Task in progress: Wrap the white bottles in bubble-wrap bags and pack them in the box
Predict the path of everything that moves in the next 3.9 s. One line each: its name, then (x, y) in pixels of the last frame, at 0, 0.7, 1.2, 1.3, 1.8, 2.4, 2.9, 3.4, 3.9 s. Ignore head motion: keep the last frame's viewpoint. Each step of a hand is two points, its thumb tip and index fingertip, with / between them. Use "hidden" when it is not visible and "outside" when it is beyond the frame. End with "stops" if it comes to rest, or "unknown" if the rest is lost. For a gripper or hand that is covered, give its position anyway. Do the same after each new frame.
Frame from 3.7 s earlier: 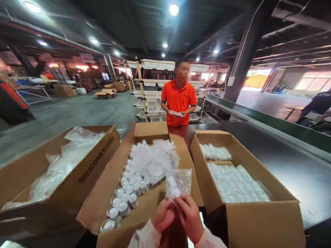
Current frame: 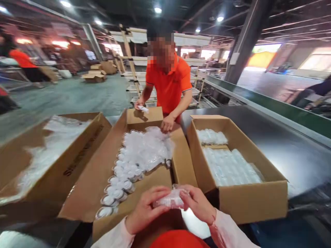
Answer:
bubble-wrap bag: hidden hidden hidden hidden (151, 146) (154, 182) (161, 179) (174, 178) (187, 177)
left hand: (168, 207)/(172, 193) (156, 181)/(156, 180) (116, 184)/(120, 179) (122, 183)/(127, 175) (145, 141)/(147, 140) (146, 162)/(146, 167) (153, 169)/(156, 174) (147, 168)/(146, 170) (173, 194)/(176, 188)

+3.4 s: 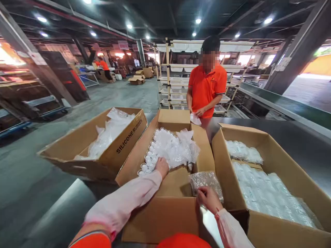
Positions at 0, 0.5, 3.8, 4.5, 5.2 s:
bubble-wrap bag: (199, 184) (212, 188) (199, 191) (240, 166) (242, 175)
white bottle: hidden (197, 193) (197, 194) (240, 166) (242, 175)
left hand: (173, 167)/(172, 168) (196, 200)/(199, 195) (193, 195)/(193, 193) (195, 176)/(194, 175) (178, 166)/(177, 164)

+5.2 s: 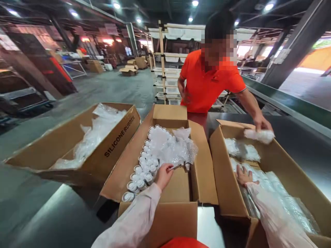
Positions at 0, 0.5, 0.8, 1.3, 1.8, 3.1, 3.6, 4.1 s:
bubble-wrap bag: (176, 154) (177, 175) (179, 195) (208, 182) (197, 184) (201, 178) (195, 178) (190, 188)
white bottle: hidden hidden hidden hidden hidden (193, 181) (193, 180) (187, 189)
right hand: (236, 169)/(239, 165) (202, 181)/(205, 171) (193, 176)/(190, 169) (209, 166)/(217, 170) (188, 191)/(188, 197) (207, 201)/(201, 195) (196, 205)/(193, 207) (187, 221)/(184, 222)

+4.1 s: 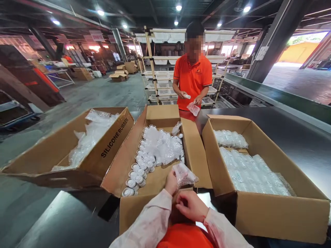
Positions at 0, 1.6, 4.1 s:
bubble-wrap bag: (184, 175) (192, 186) hidden
white bottle: (182, 176) (192, 186) hidden
left hand: (188, 174)/(184, 170) (185, 188)/(185, 185) (144, 175)/(150, 171)
right hand: (182, 200)/(180, 202) (196, 195)/(193, 182) (176, 144)/(177, 146)

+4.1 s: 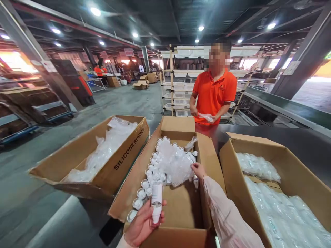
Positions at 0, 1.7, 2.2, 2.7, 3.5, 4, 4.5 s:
white bottle: (157, 202) hidden hidden (192, 200) (193, 220) (202, 233) (205, 243)
bubble-wrap bag: (182, 169) hidden hidden (193, 196) (196, 217) (199, 224) (205, 243)

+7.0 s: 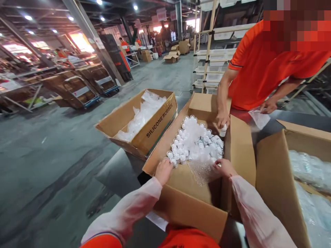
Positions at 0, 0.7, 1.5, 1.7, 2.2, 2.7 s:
bubble-wrap bag: (204, 171) (202, 195) (210, 174) (220, 176) (219, 181) (227, 190)
white bottle: hidden (192, 181) (208, 191) (213, 198) (211, 193) (215, 199)
left hand: (171, 167)/(174, 165) (189, 193)/(192, 182) (206, 201)/(209, 198) (207, 200)/(211, 202) (207, 198)/(213, 196) (214, 203)/(215, 202)
right hand: (214, 165)/(214, 166) (200, 199)/(202, 200) (220, 209)/(212, 199) (227, 208)/(217, 196) (236, 197)/(235, 196) (231, 210)/(228, 212)

